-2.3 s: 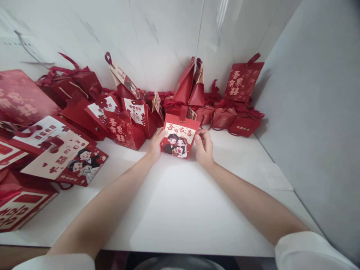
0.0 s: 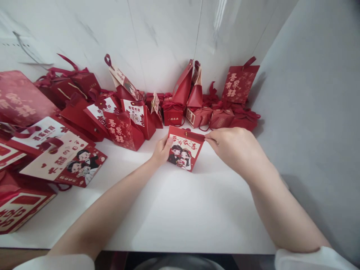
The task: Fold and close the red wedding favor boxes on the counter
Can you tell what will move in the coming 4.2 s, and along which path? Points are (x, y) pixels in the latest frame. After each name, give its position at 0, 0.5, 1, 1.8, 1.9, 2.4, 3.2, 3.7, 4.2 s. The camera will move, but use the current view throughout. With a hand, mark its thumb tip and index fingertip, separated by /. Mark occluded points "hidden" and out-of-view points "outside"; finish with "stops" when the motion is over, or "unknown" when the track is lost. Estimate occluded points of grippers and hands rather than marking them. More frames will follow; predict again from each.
left hand: (172, 137)/(178, 135) (167, 135)/(171, 137) (175, 139)/(177, 138) (176, 139)/(179, 136) (176, 139)/(179, 136) (176, 139)/(178, 136) (176, 140)/(179, 136) (176, 140)/(179, 137) (188, 142)/(184, 138)
right hand: (206, 138)/(205, 144) (200, 130)/(198, 131) (195, 132)/(191, 126) (191, 132)/(188, 130) (192, 132)/(187, 131) (192, 135)/(187, 136) (191, 134)/(191, 133) (190, 134)/(192, 134) (194, 142)/(192, 141)

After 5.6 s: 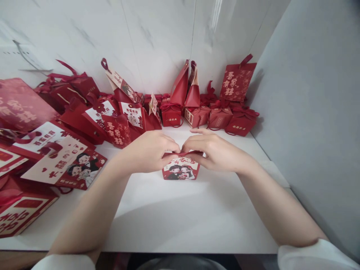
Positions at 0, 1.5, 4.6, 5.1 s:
left hand: (176, 154)/(177, 160) (186, 152)/(171, 130) unknown
right hand: (190, 154)/(185, 159) (201, 149)/(210, 162) (190, 166)/(195, 167) (201, 154)/(203, 157)

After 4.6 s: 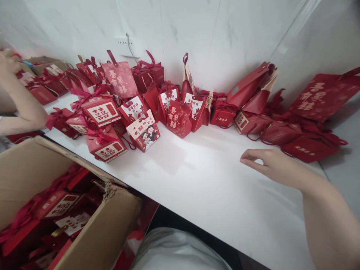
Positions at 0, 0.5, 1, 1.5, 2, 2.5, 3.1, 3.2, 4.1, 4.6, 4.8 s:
red favor box with cartoon couple and cream top: (261, 95) (261, 95) (261, 95) (260, 90) (269, 104) (237, 139) (237, 140) (238, 141) (242, 143) (238, 145) (239, 143)
right hand: (242, 160)/(243, 164) (260, 153)/(258, 158) (322, 133)/(317, 134) (258, 92)/(260, 87) (317, 97)/(286, 95) (250, 129)/(248, 121) (257, 115)/(255, 104) (260, 116)/(258, 110) (257, 118)/(255, 117) (247, 134)/(245, 137) (250, 136)/(250, 137)

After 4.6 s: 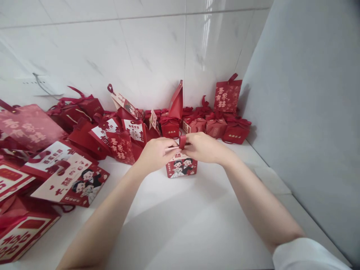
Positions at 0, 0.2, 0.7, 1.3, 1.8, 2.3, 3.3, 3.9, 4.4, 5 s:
red favor box with cartoon couple and cream top: (182, 163) (181, 162) (181, 166) (184, 167) (182, 165) (182, 170) (180, 148) stops
left hand: (179, 150)/(177, 152) (179, 151)/(176, 153) (177, 150)/(176, 154) (179, 153)/(178, 150) (179, 153)/(176, 152) (179, 158)/(178, 158) (167, 146)/(172, 144) (168, 148)/(173, 144) (170, 147)/(175, 147) (169, 148)/(175, 147)
right hand: (185, 150)/(185, 153) (186, 152)/(187, 153) (191, 147)/(192, 155) (188, 149)/(187, 153) (186, 152)/(183, 154) (188, 155)/(188, 160) (184, 148)/(183, 144) (193, 149)/(185, 145) (196, 147)/(188, 146) (196, 147)/(189, 147)

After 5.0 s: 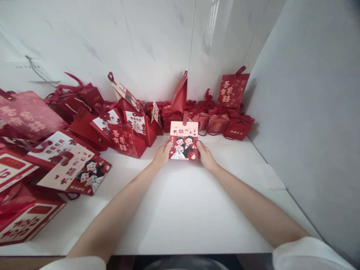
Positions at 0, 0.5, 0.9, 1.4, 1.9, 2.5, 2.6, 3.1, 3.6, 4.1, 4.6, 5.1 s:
red favor box with cartoon couple and cream top: (183, 141) (180, 139) (180, 139) (179, 135) (177, 143) (176, 142) (177, 142) (172, 140) (173, 139) (172, 145) (177, 142) (176, 143)
left hand: (170, 142)/(176, 141) (168, 142)/(171, 143) (166, 143)/(168, 140) (165, 141)/(163, 134) (172, 148)/(172, 137) (169, 144)/(173, 136) (169, 144)/(173, 137) (162, 141)/(159, 136) (160, 137)/(164, 135) (160, 138)/(174, 141) (162, 139)/(175, 146) (166, 139)/(170, 137)
right hand: (197, 142)/(190, 142) (186, 143)/(189, 135) (191, 141)/(189, 137) (193, 139)/(190, 134) (186, 145)/(181, 133) (183, 146)/(182, 134) (183, 146)/(182, 135) (185, 144)/(186, 137) (187, 142)/(185, 135) (187, 148)/(190, 130) (188, 144)/(191, 132) (185, 156)/(183, 147)

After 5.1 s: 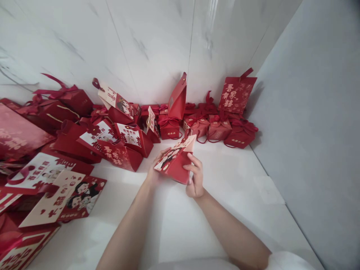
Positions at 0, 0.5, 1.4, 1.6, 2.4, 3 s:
red favor box with cartoon couple and cream top: (176, 160) (172, 158) (185, 164) (185, 165) (186, 166) (189, 166)
left hand: (165, 154)/(169, 149) (160, 154)/(157, 148) (182, 167)/(178, 154) (182, 167)/(179, 155) (183, 167)/(179, 155) (188, 178)/(182, 156)
right hand: (186, 177)/(183, 167) (194, 164)/(195, 155) (204, 151)/(201, 150) (204, 155)/(204, 151) (205, 155)/(209, 155) (201, 160)/(197, 155)

